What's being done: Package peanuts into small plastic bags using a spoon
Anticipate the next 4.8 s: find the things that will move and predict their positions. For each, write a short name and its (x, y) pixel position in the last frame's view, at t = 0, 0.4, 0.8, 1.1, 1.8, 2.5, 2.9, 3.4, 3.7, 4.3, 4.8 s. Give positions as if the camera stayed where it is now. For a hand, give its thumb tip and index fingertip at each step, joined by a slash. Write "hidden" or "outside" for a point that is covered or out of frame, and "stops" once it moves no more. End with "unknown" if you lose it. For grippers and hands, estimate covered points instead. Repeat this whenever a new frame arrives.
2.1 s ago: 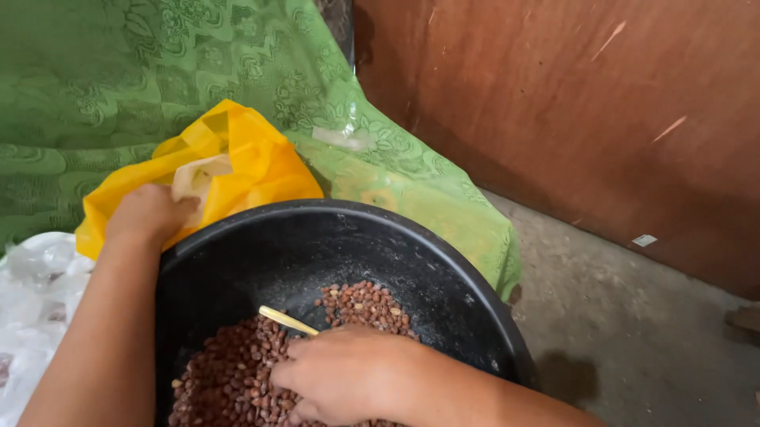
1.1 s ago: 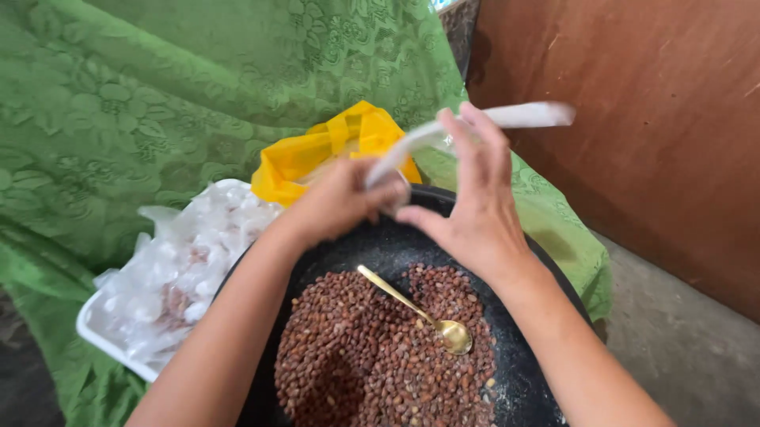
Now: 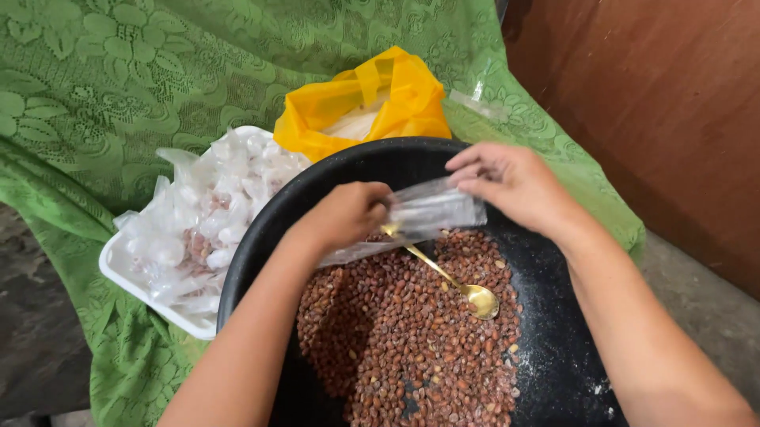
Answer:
long gold spoon: (445, 275) (445, 275) (445, 275) (445, 275) (445, 275) (445, 275) (445, 275) (459, 270) (462, 229) (454, 191) (500, 129)
small clear plastic bag: (433, 208) (429, 184) (416, 154) (429, 152) (392, 195) (394, 200) (337, 178) (341, 190) (338, 191) (372, 221) (395, 220)
left hand: (389, 208)/(398, 205) (390, 224)/(392, 221) (414, 169)/(407, 166) (406, 171)/(389, 152) (392, 170)/(383, 200) (390, 153)/(401, 163) (337, 120)/(346, 137) (349, 147)/(349, 165) (345, 147)/(345, 163) (376, 183)/(378, 203) (392, 170)/(402, 213)
right hand: (462, 187)/(449, 162) (506, 115)/(500, 100) (420, 186)/(428, 174) (442, 155)/(438, 150) (452, 129)/(437, 133) (416, 164)/(424, 176) (433, 212)/(429, 217) (428, 257)/(441, 261) (449, 225)/(461, 238) (457, 167)/(448, 186) (494, 119)/(478, 139)

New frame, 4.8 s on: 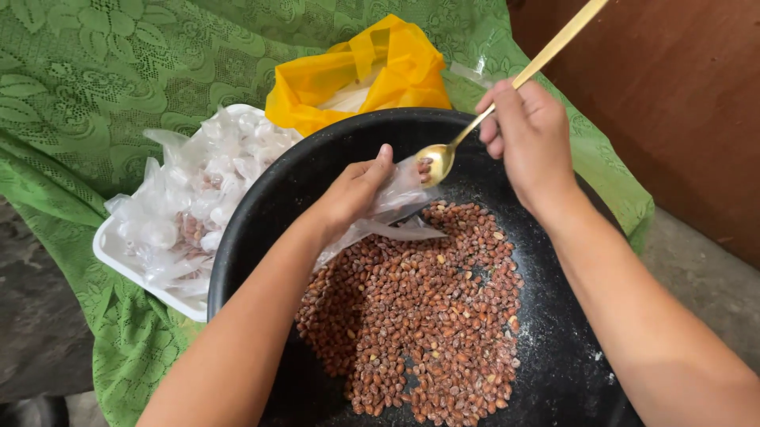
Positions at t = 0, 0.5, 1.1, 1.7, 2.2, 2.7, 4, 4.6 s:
long gold spoon: (505, 95) (464, 156) (466, 157) (519, 105) (472, 271) stops
small clear plastic bag: (394, 199) (349, 177) (355, 193) (385, 190) (330, 149) (408, 160) (416, 191) (404, 159)
left hand: (391, 147)/(402, 192) (338, 100)/(366, 145) (367, 129)/(378, 167) (377, 129)/(422, 161) (313, 110)/(330, 91) (441, 183)/(444, 169) (414, 178)/(410, 165) (412, 144)/(405, 127)
right hand: (498, 87)/(481, 109) (464, 150)/(450, 164) (466, 139)/(457, 153) (480, 114)/(453, 125) (430, 162)/(420, 171) (421, 129)/(432, 124) (415, 157)/(408, 159) (393, 181)/(405, 138)

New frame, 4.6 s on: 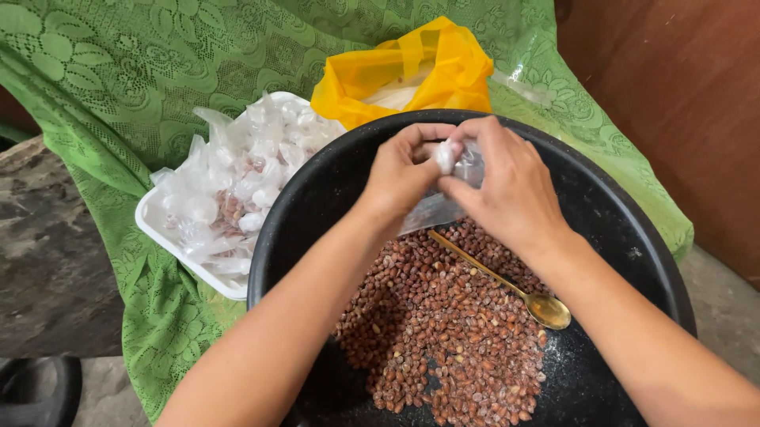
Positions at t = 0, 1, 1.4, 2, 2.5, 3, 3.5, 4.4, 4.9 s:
long gold spoon: (501, 280) (501, 280) (501, 280) (501, 280) (501, 280) (501, 280) (501, 280) (481, 179) (490, 157)
small clear plastic bag: (457, 160) (479, 131) (268, 83) (229, 127) stops
small clear plastic bag: (425, 215) (425, 215) (425, 215) (433, 186) (434, 204) (439, 137) (431, 199) (366, 227) (368, 217)
left hand: (459, 147)/(452, 130) (486, 148)/(481, 142) (291, 80)/(270, 71) (434, 182)/(437, 182) (445, 146)/(450, 127) (349, 125)/(347, 100) (455, 184)/(454, 170) (406, 162)/(399, 187) (399, 136)/(398, 178)
right hand: (439, 182)/(458, 139) (492, 130)/(498, 128) (458, 239)/(453, 205) (483, 164)/(474, 155) (427, 185)/(434, 161) (517, 141)/(515, 128) (453, 171)/(456, 180) (519, 146)/(507, 155) (542, 126)/(528, 130)

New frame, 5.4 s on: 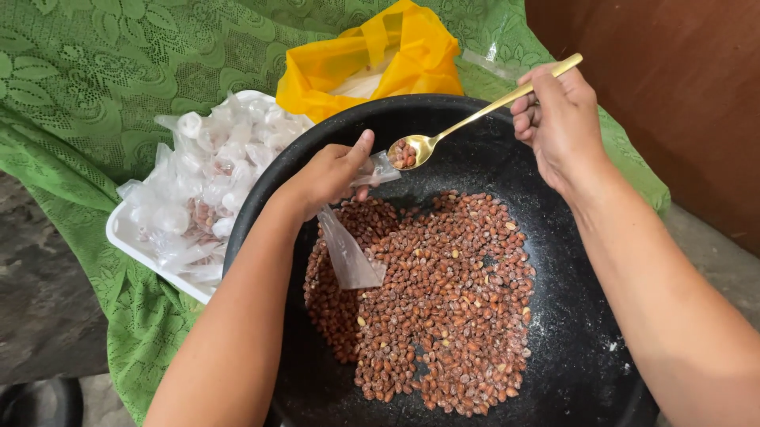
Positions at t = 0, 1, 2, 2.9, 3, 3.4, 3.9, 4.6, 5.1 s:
long gold spoon: (481, 114) (485, 107) (468, 123) (474, 170) (461, 206) (452, 254) stops
small clear plastic bag: (344, 219) (354, 211) (343, 221) (349, 197) (349, 195) (398, 143) (474, 125) (437, 168) (414, 127)
left hand: (373, 131)/(367, 190) (347, 103)/(401, 158) (364, 115)/(381, 170) (369, 107)/(379, 117) (370, 94)/(380, 109) (384, 84)/(415, 71) (476, 173)/(493, 138) (446, 145)/(446, 147) (414, 133)/(420, 108)
right hand: (538, 76)/(523, 78) (534, 83)/(522, 74) (523, 93)/(509, 94) (498, 120)/(478, 124) (452, 146)/(448, 167) (487, 104)/(457, 82) (504, 63)/(521, 66) (433, 202)/(424, 199) (413, 165)/(426, 143)

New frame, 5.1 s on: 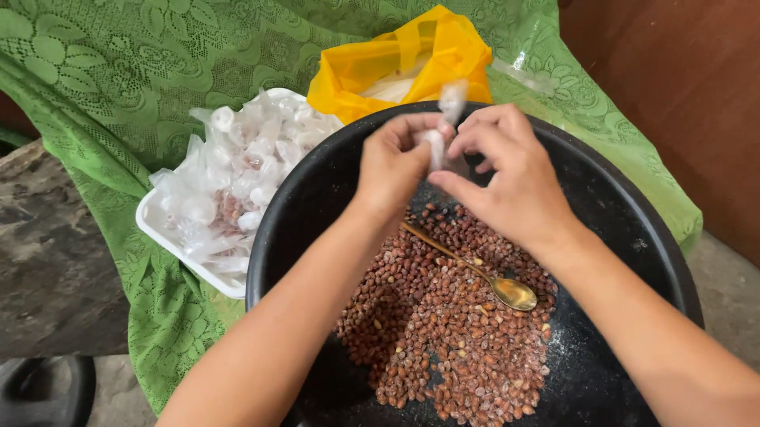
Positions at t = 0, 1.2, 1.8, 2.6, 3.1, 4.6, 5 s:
long gold spoon: (469, 266) (469, 266) (469, 266) (469, 266) (469, 266) (464, 264) (493, 170)
small clear plastic bag: hidden hidden hidden (472, 61) (426, 203) (365, 206) (347, 230)
left hand: (442, 142)/(449, 117) (369, 83)/(359, 69) (382, 110)/(381, 87) (421, 81)/(428, 65) (359, 201)/(359, 196) (401, 136)/(393, 136) (375, 126)/(379, 159)
right hand: (440, 174)/(455, 153) (442, 259)/(437, 255) (440, 262)/(441, 245) (436, 256)/(435, 243) (444, 257)/(438, 244) (427, 249)/(422, 235) (510, 125)/(502, 138)

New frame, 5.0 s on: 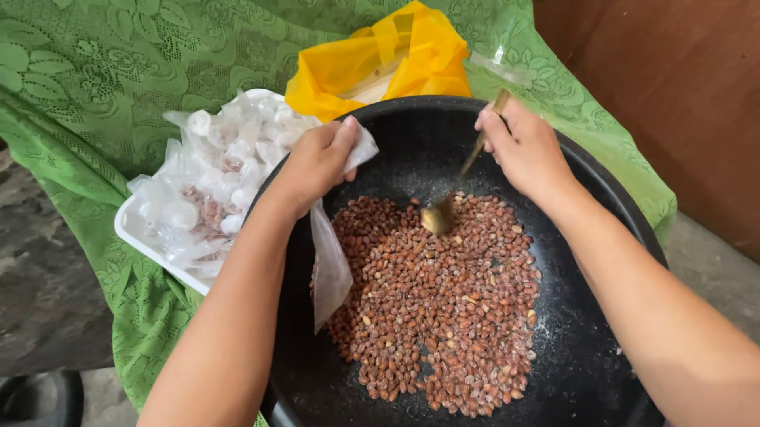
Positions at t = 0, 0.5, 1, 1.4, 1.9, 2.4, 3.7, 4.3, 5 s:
long gold spoon: (470, 160) (466, 149) (486, 121) (486, 111) (511, 89) (442, 170) (517, 140) (488, 130) (497, 137)
small clear plastic bag: (330, 225) (325, 235) (327, 237) (331, 238) (345, 211) (344, 218) (359, 217) (403, 169) (433, 166)
left hand: (353, 121)/(359, 154) (377, 152)/(365, 172) (380, 147)/(353, 182) (382, 143)/(371, 182) (332, 94)/(376, 145) (338, 97)/(373, 155) (328, 92)/(391, 139) (407, 119)/(425, 114) (454, 187)/(457, 191)
right hand: (485, 115)/(478, 128) (515, 105)/(499, 113) (536, 79)/(526, 85) (541, 72)/(527, 79) (582, 53)/(556, 63) (480, 135)/(467, 143) (535, 78)/(513, 90) (484, 93)/(462, 108) (452, 110)/(459, 116)

